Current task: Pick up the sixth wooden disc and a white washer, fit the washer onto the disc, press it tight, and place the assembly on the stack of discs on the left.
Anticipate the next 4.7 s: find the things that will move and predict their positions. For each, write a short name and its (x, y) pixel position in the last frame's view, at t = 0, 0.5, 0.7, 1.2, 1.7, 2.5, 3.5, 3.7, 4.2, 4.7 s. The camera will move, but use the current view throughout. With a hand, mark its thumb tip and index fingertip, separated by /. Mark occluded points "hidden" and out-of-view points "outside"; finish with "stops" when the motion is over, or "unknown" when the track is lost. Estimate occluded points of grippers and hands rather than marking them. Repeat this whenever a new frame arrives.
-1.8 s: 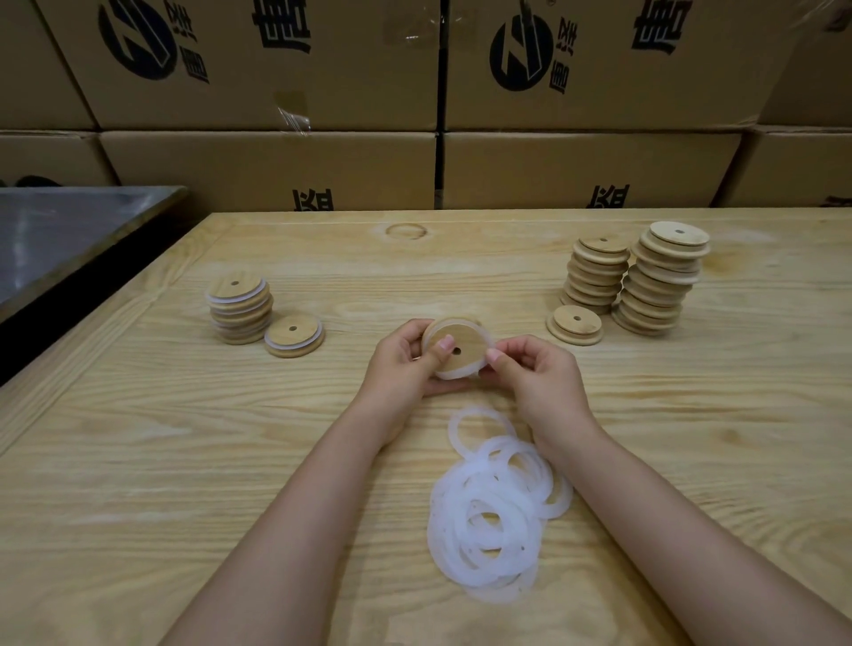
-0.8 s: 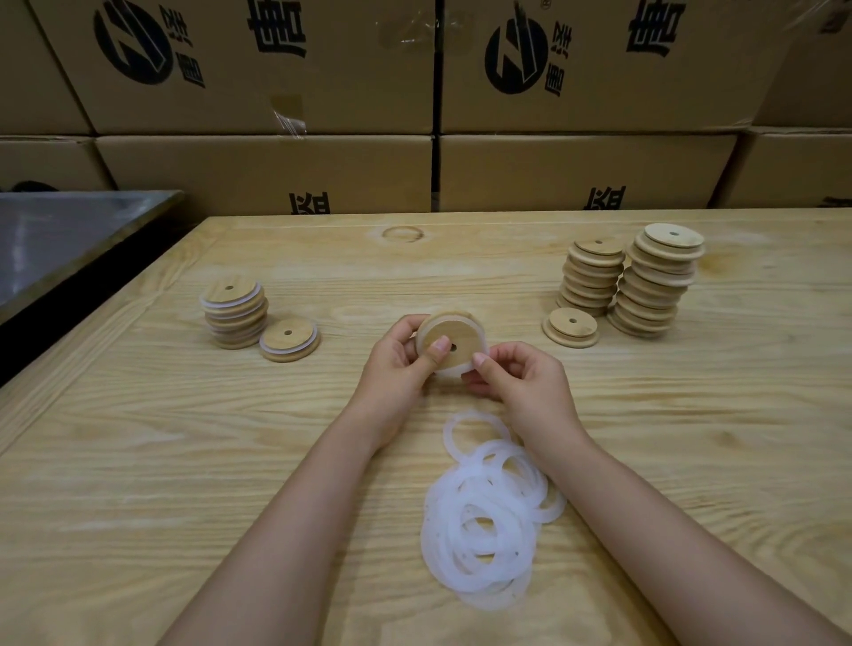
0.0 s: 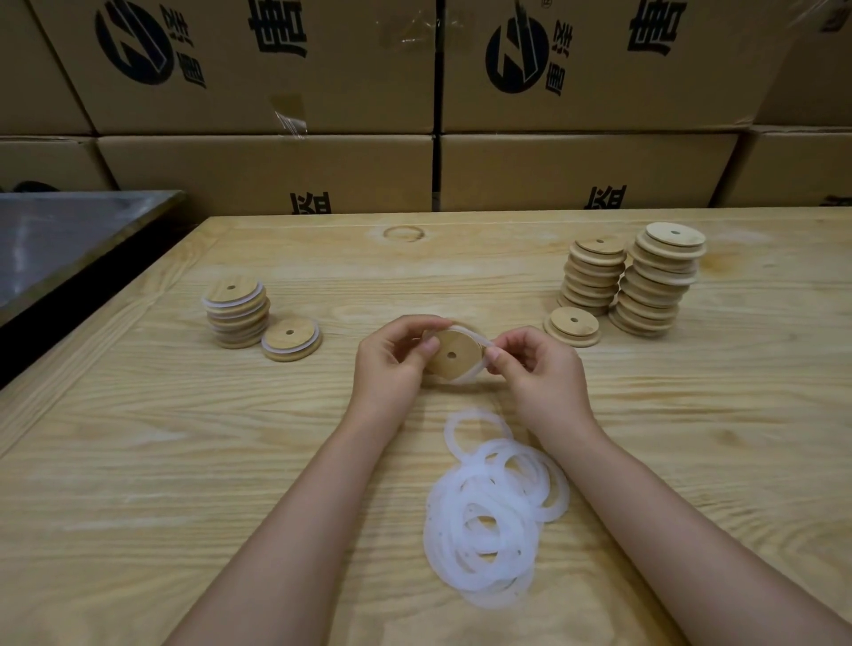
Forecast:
white ring washer: (457, 353) (451, 350) (451, 350) (450, 345) (452, 349) (439, 361) (453, 344) stops
left hand: (431, 342)/(448, 325) (428, 339)/(437, 321) (428, 337)/(437, 320) (426, 335)/(433, 317) (431, 337)/(433, 323) (425, 334)/(438, 329) (479, 358)/(473, 349) (478, 357)/(469, 352) (469, 365)/(456, 334) (449, 362)/(451, 328)
right hand: (488, 350)/(489, 352) (466, 362)/(473, 367) (470, 359)/(476, 365) (474, 355)/(475, 362) (475, 356)/(472, 369) (463, 369)/(465, 367) (488, 347)/(485, 350) (485, 353)/(485, 350) (487, 353)/(481, 352) (488, 345)/(486, 349)

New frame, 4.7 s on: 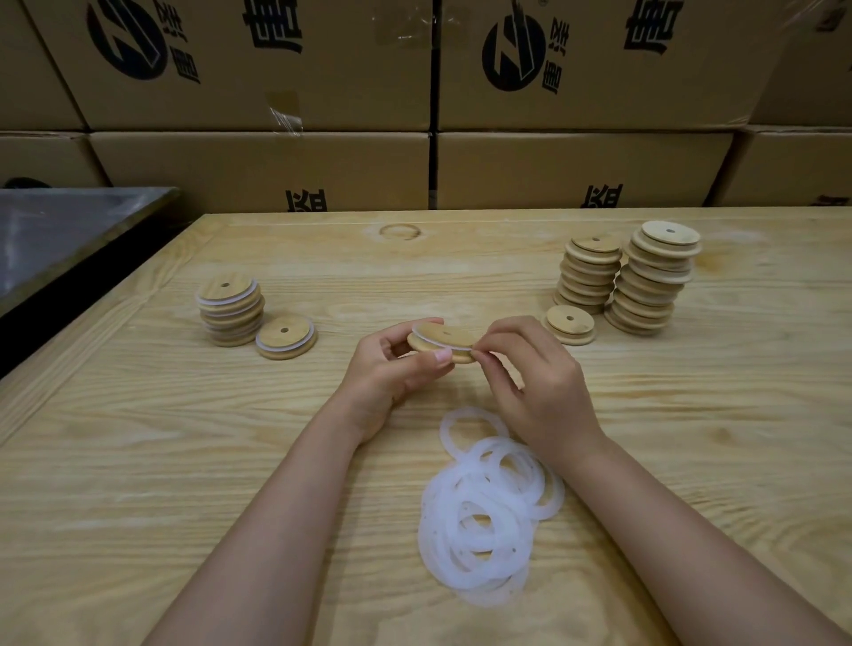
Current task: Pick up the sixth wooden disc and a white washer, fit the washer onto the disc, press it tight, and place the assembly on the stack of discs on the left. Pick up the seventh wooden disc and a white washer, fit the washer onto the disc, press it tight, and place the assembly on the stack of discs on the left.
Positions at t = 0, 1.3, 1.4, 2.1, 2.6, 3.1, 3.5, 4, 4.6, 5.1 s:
wooden disc with center hole: (443, 341) (340, 308) (313, 308) (283, 320) stops
white ring washer: (443, 344) (340, 313) (313, 312) (283, 325) stops
wooden disc with center hole: (568, 324) (568, 324) (568, 324) (568, 324) (567, 324) (510, 351) (481, 345) (442, 343) (445, 351) (462, 359)
white ring washer: (474, 433) (474, 433) (474, 433) (474, 433) (474, 433) (474, 433) (474, 433) (474, 433) (463, 402) (467, 369)
left hand: (444, 360)/(446, 326) (336, 312)/(308, 306) (309, 315)/(279, 307) (282, 325)/(252, 319) (312, 319)/(320, 301) (379, 331)/(390, 324) (435, 337)/(435, 330) (429, 349)/(432, 330) (433, 353)/(439, 335) (449, 343)/(438, 340)
right hand: (484, 343)/(481, 347) (500, 337)/(490, 342) (497, 338)/(488, 344) (505, 336)/(495, 340) (525, 354)/(553, 320) (494, 368)/(508, 350) (469, 372)/(483, 342) (457, 381)/(469, 338) (462, 376)/(467, 376) (479, 346)/(485, 345)

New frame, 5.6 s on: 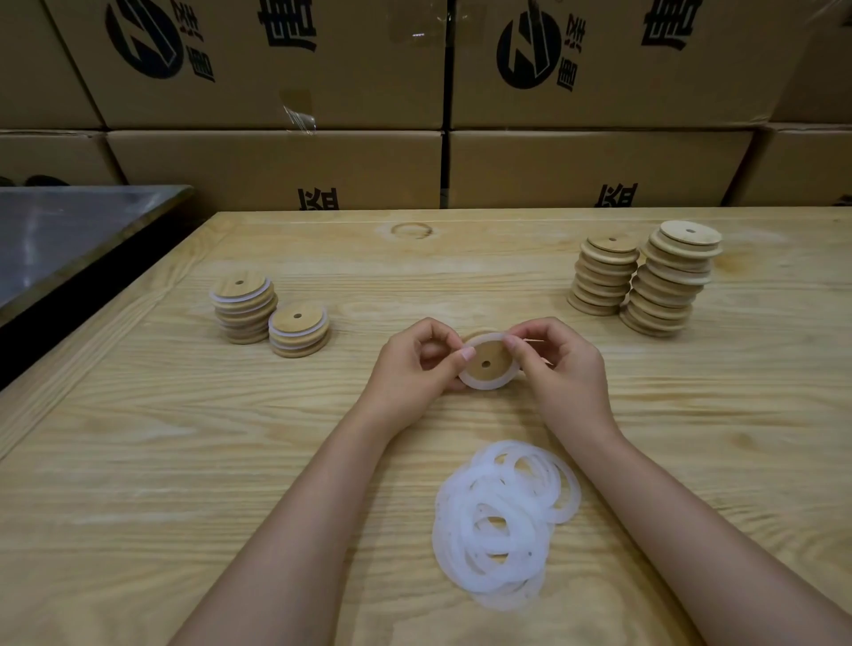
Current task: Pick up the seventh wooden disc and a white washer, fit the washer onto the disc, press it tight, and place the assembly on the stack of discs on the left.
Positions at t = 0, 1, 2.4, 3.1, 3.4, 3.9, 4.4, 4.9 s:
wooden disc with center hole: (486, 358) (482, 357) (468, 343) (464, 335) (466, 335) (462, 342) stops
white ring washer: (487, 361) (483, 361) (468, 345) (466, 337) (467, 336) (464, 344) stops
left hand: (469, 353)/(459, 353) (451, 346)/(452, 348) (440, 344)/(425, 338) (435, 342)/(410, 341) (438, 341)/(427, 328) (455, 337)/(459, 333) (440, 327)/(451, 330) (449, 339)/(449, 334)
right hand: (506, 337)/(505, 339) (504, 338)/(505, 341) (498, 348)/(497, 350) (493, 352)/(496, 354) (492, 353)/(497, 354) (484, 360)/(492, 358) (482, 355)/(485, 356) (482, 356)/(485, 360)

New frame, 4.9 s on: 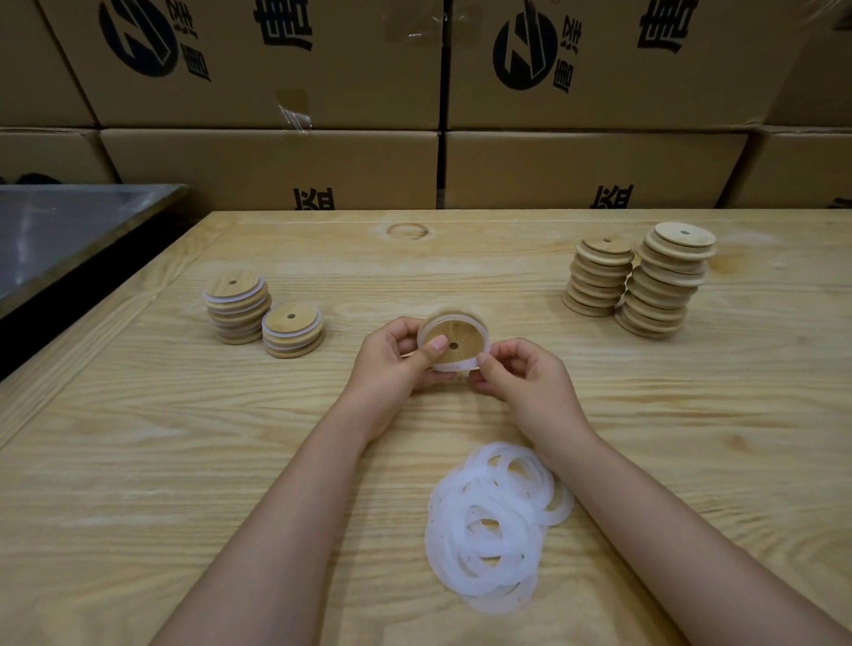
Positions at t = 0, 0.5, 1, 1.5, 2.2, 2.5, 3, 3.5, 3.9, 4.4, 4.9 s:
left hand: (443, 340)/(443, 335) (433, 328)/(443, 332) (439, 333)/(442, 333) (430, 324)/(442, 334) (435, 325)/(441, 331) (447, 337)/(442, 334) (432, 325)/(447, 330) (444, 330)/(444, 330) (450, 331)/(447, 333) (444, 331)/(442, 334) (458, 341)/(449, 325)
right hand: (476, 357)/(480, 361) (478, 355)/(478, 362) (471, 356)/(476, 362) (469, 361)/(471, 364) (457, 365)/(464, 371) (473, 356)/(475, 360) (464, 358)/(466, 367) (471, 354)/(474, 358) (477, 351)/(477, 363) (473, 355)/(472, 361) (484, 357)/(491, 357)

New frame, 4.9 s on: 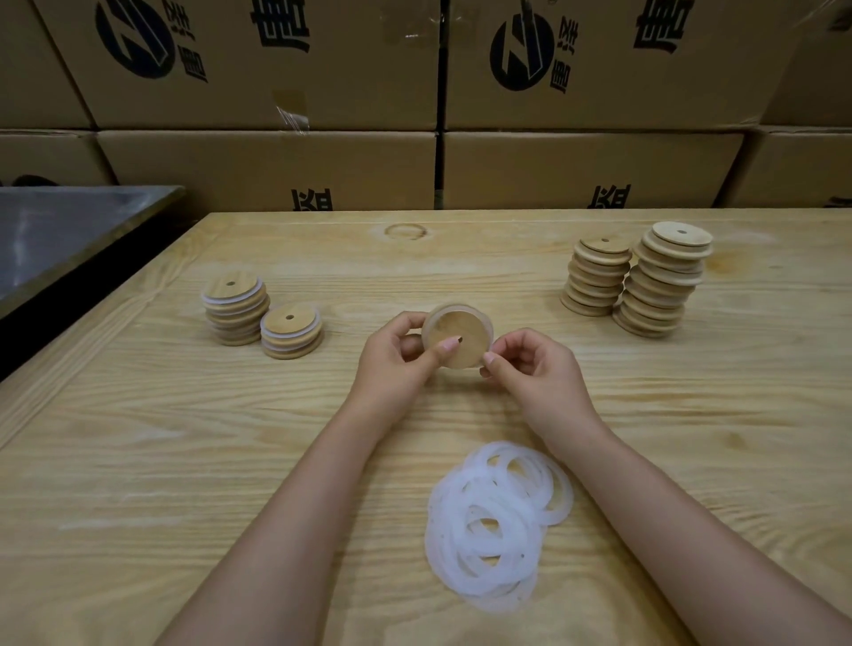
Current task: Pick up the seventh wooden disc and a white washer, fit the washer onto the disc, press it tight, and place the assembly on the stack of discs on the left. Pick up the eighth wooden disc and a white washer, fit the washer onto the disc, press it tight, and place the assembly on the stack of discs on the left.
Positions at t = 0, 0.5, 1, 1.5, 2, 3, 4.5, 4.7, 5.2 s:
wooden disc with center hole: (458, 336) (447, 329) (448, 334) (452, 337) (449, 334) (467, 362) (292, 310) stops
white ring washer: (458, 336) (449, 331) (450, 335) (452, 338) (449, 336) (467, 363) (292, 314) stops
left hand: (457, 341)/(447, 325) (443, 332)/(439, 326) (444, 335)/(439, 333) (449, 335)/(443, 322) (446, 335)/(429, 311) (460, 347)/(448, 300) (281, 313)/(276, 326) (270, 311)/(271, 325) (424, 357)/(414, 363)
right hand: (483, 357)/(490, 356) (466, 360)/(468, 365) (465, 361)/(468, 376) (474, 351)/(480, 361) (468, 358)/(467, 367) (473, 355)/(479, 322) (496, 346)/(486, 337) (496, 346)/(486, 339) (516, 336)/(510, 327)

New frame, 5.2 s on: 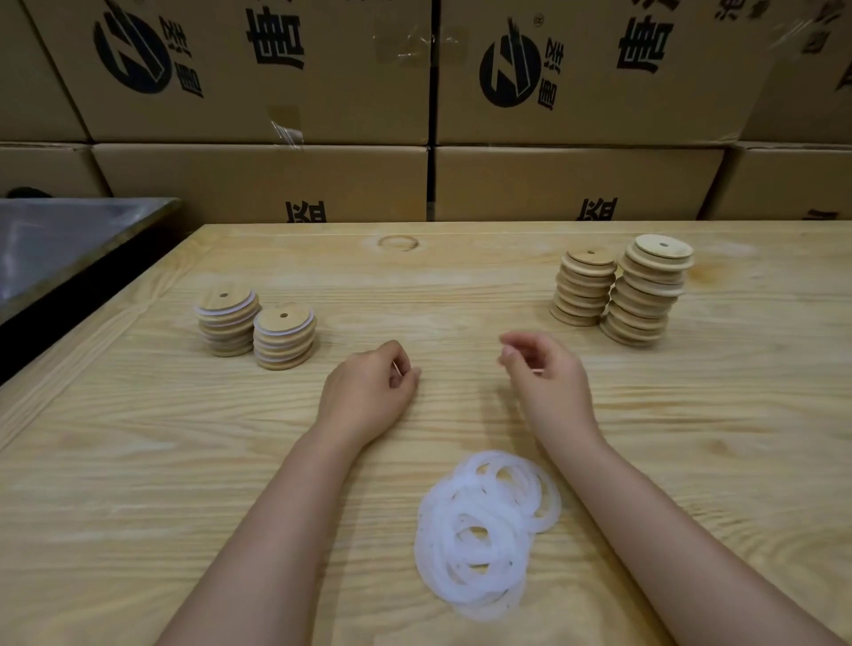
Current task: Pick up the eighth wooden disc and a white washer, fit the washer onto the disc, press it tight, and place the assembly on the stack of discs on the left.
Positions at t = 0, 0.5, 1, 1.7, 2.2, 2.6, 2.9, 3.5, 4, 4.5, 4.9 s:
wooden disc with center hole: (662, 250) (656, 249) (662, 239) (455, 358) (450, 365) (451, 364) stops
white ring washer: hidden hidden hidden hidden (505, 482) (496, 460) (452, 388) (457, 374) (464, 367) stops
left hand: (416, 367)/(405, 373) (416, 366)/(405, 372) (412, 365)/(407, 368) (449, 361)/(455, 361) (443, 370)/(447, 365) (442, 369)/(446, 362) (442, 362)/(450, 356) (439, 355)/(436, 351) (439, 358)/(430, 358) (436, 353)/(433, 354) (434, 352)/(432, 354)
right hand: (505, 346)/(499, 337) (623, 255)/(661, 236) (628, 244)/(678, 227) (435, 384)/(463, 319) (492, 473)/(477, 448) (479, 448)/(484, 435) (467, 368)/(475, 367) (472, 354)/(479, 354) stops

